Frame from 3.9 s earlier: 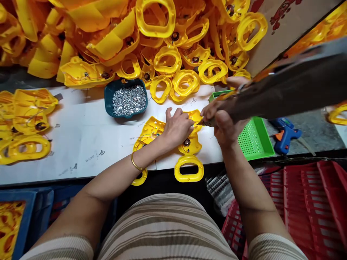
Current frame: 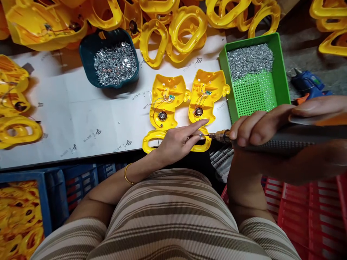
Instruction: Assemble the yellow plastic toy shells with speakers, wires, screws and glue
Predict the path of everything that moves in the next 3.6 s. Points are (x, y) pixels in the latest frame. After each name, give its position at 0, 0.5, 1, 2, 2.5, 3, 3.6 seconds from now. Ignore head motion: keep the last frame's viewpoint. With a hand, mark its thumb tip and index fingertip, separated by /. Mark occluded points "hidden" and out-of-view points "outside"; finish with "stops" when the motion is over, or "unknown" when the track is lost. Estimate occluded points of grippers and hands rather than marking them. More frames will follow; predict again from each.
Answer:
electric screwdriver: (296, 135) (298, 117) (301, 103) (315, 104) hidden hidden hidden
left hand: (198, 136)/(207, 121) (200, 134)/(208, 121) (198, 139)/(199, 128) (198, 127)/(197, 117) (134, 69)/(129, 71) (174, 114)/(179, 109) (199, 129)/(200, 128)

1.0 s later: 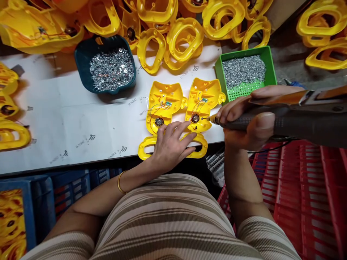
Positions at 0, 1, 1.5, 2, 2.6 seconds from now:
electric screwdriver: (290, 118) (302, 122) hidden hidden hidden
left hand: (194, 145)/(195, 133) (194, 134)/(193, 123) (130, 74)/(125, 75) (170, 120)/(176, 115) (195, 136)/(195, 134)
right hand: (263, 111)/(242, 104) (308, 130)/(312, 92) (346, 182)/(331, 147) outside/(345, 142) unknown

